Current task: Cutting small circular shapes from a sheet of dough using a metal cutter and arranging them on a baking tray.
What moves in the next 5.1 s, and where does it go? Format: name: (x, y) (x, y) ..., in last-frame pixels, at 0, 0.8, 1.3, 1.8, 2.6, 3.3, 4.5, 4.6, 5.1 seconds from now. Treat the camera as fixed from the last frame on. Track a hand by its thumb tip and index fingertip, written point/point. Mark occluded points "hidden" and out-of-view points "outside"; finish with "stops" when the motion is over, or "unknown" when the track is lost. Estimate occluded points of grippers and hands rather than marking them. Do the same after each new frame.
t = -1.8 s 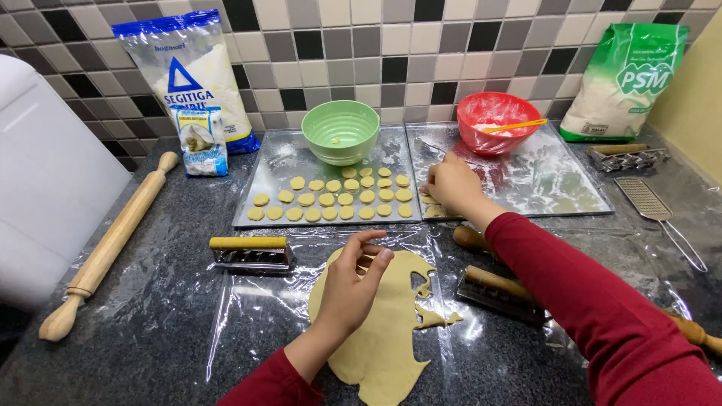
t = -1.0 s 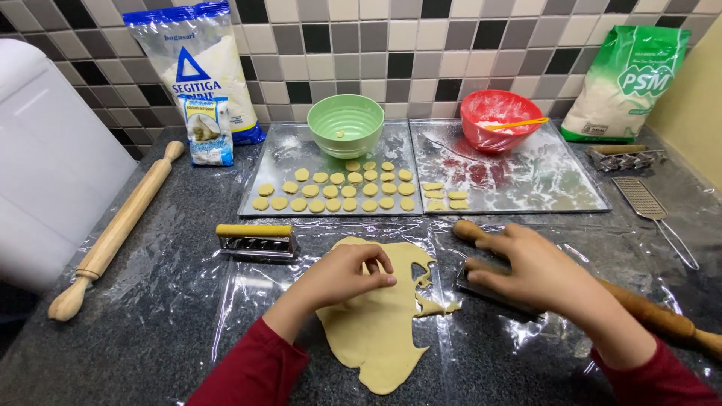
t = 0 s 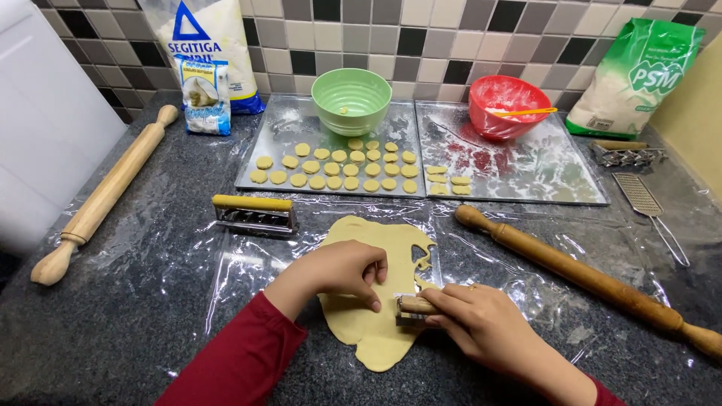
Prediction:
metal cutter with brown wooden handle: (435, 312) (436, 315) (436, 316) (436, 314) (511, 298) (528, 296) stops
left hand: (375, 312)/(378, 284) (375, 310)/(378, 282) (375, 310)/(378, 284) (376, 309)/(379, 282) (376, 311)/(378, 283) (377, 311)/(379, 282) (387, 321)/(394, 298) (402, 330)/(390, 310) (401, 308)/(397, 308)
right hand: (431, 319)/(422, 297) (430, 322)/(420, 300) (430, 324)/(422, 302) (430, 321)/(422, 299) (503, 296)/(489, 265) (424, 303)/(401, 303) (406, 315)/(409, 313) (402, 311)/(399, 304) (416, 314)/(419, 302)

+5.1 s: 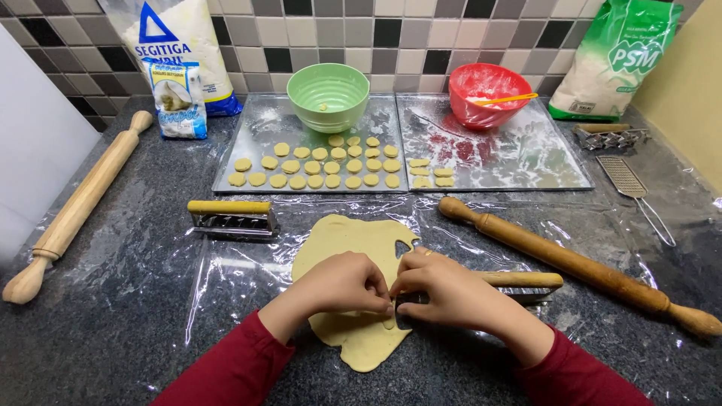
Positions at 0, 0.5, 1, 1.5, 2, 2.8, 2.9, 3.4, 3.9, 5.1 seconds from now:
small oblong dough piece: (389, 316) (388, 316) (387, 316) (388, 315) (390, 312) (386, 309) (385, 306) (385, 305) (380, 294) (404, 245)
left hand: (385, 307)/(382, 307) (392, 309)/(377, 307) (391, 307)/(374, 307) (390, 304)/(374, 306) (390, 314)/(382, 312) (391, 311)/(381, 311) (392, 313)/(381, 312) (391, 306)/(380, 306) (381, 294)/(373, 296) (399, 250)/(402, 241)
right hand: (401, 312)/(403, 299) (398, 317)/(407, 308) (395, 317)/(403, 311) (402, 320)/(408, 310) (397, 316)/(404, 312) (396, 321)/(400, 317) (398, 323)/(401, 321) (396, 329)/(407, 321) (397, 338)/(401, 332) (411, 251)/(405, 235)

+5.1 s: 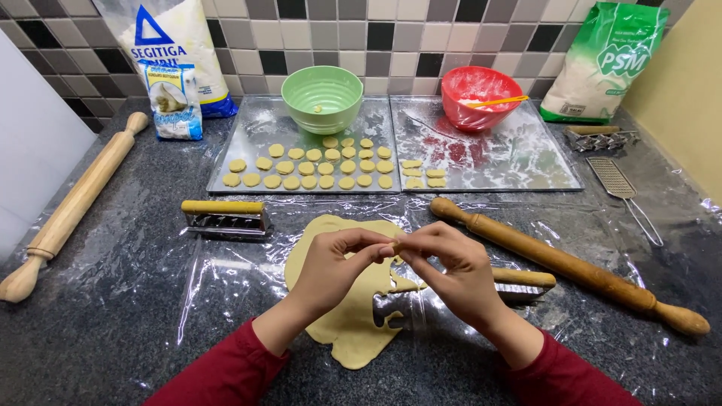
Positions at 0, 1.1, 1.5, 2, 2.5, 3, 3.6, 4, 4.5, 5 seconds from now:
small oblong dough piece: (395, 245) (394, 245) (399, 238) (398, 247) (400, 249) (399, 244) (399, 248) (415, 224) (439, 160) (431, 166)
left hand: (390, 249)/(394, 240) (386, 242)/(390, 235) (385, 240)/(392, 227) (398, 258)/(395, 242) (393, 249)/(397, 243) (398, 253)/(392, 240) (401, 248)/(399, 236) (381, 233)/(391, 228) (392, 260)/(391, 258) (392, 265)/(392, 261)
right hand: (401, 250)/(395, 235) (402, 254)/(397, 237) (407, 248)/(403, 228) (408, 249)/(405, 237) (415, 243)/(404, 221) (399, 252)/(397, 241) (405, 245)/(399, 238) (424, 225)/(421, 216) (444, 159)/(446, 159) (437, 163)/(441, 164)

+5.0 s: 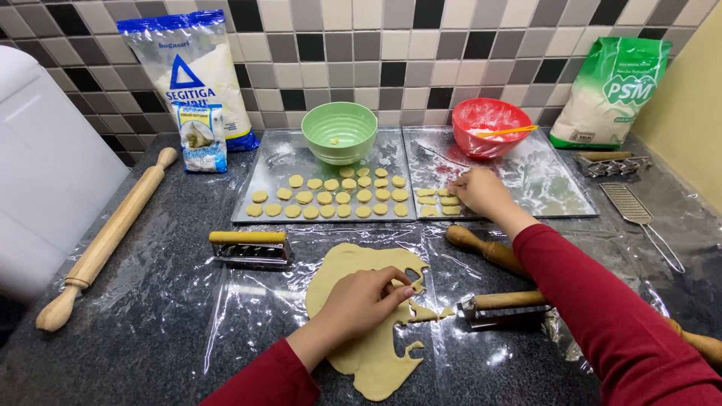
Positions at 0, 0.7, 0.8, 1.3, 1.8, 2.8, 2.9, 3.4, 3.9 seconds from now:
metal cutter with brown wooden handle: (511, 310) (501, 314) (501, 313) (408, 337) (403, 340) (411, 343) (412, 341) (415, 345) (425, 334)
left hand: (409, 291)/(409, 287) (379, 292)/(362, 284) (380, 292)/(362, 284) (372, 293)/(362, 286) stops
right hand: (450, 189)/(454, 190) (494, 310)/(488, 296) (491, 309)/(487, 298) (415, 328)/(401, 314) (408, 338)/(386, 317) (407, 343)/(388, 324) (406, 339)/(387, 320) (408, 344)/(389, 329) (424, 318)/(405, 301)

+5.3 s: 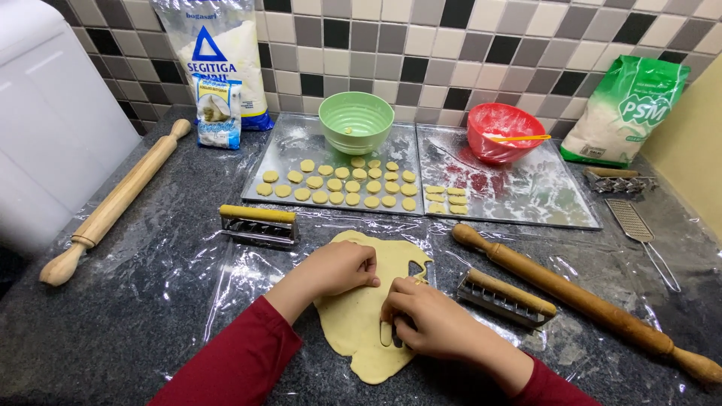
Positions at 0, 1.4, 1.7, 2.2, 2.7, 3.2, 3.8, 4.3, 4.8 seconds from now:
small oblong dough piece: (386, 333) (393, 328) (407, 279) (415, 252) (415, 255) (414, 258) (414, 262) (416, 254) (415, 254)
left hand: (377, 284)/(367, 275) (379, 283)/(367, 275) (379, 284)/(369, 275) (411, 260)/(410, 251) (408, 258)/(409, 250) (410, 262)/(407, 253) (408, 254)/(409, 252) (411, 257)/(409, 239) (409, 256)/(408, 246)
right hand: (401, 320)/(386, 323) (393, 320)/(384, 311) (416, 276)/(408, 263) (421, 260)/(421, 242) (420, 259)/(415, 247) (419, 261)/(413, 250) (418, 265)/(412, 252) (418, 263)/(419, 241) (423, 256)/(419, 246)

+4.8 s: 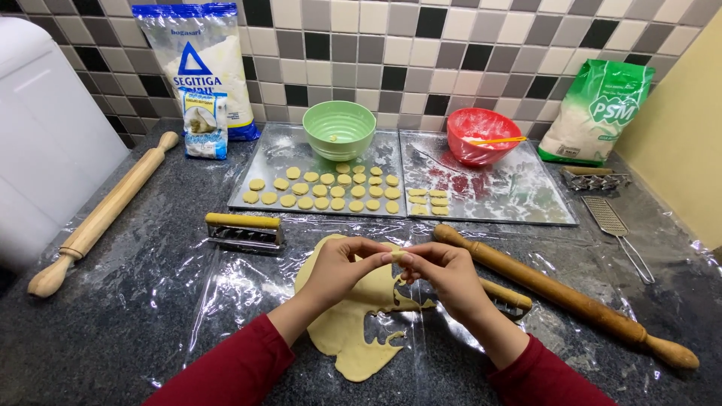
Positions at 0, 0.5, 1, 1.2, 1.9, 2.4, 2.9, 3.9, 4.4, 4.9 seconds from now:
metal cutter with brown wooden handle: (492, 297) (492, 297) (492, 297) (492, 297) (492, 297) (457, 262) (456, 306) (420, 285) stops
small oblong dough piece: (397, 255) (420, 237) (462, 212) stops
left hand: (391, 257)/(390, 247) (390, 254)/(393, 243) (399, 268)/(401, 256) (399, 269)/(400, 258) (315, 159)/(326, 170) (358, 226)/(358, 221) (361, 239)/(363, 226) (363, 251)/(365, 235) stops
right hand: (405, 256)/(402, 247) (429, 235)/(426, 230) (470, 209)/(468, 205) (461, 212)/(461, 208) (468, 235)/(468, 229) (435, 249)/(435, 257) (431, 297)/(434, 304) (402, 291)/(391, 270) stops

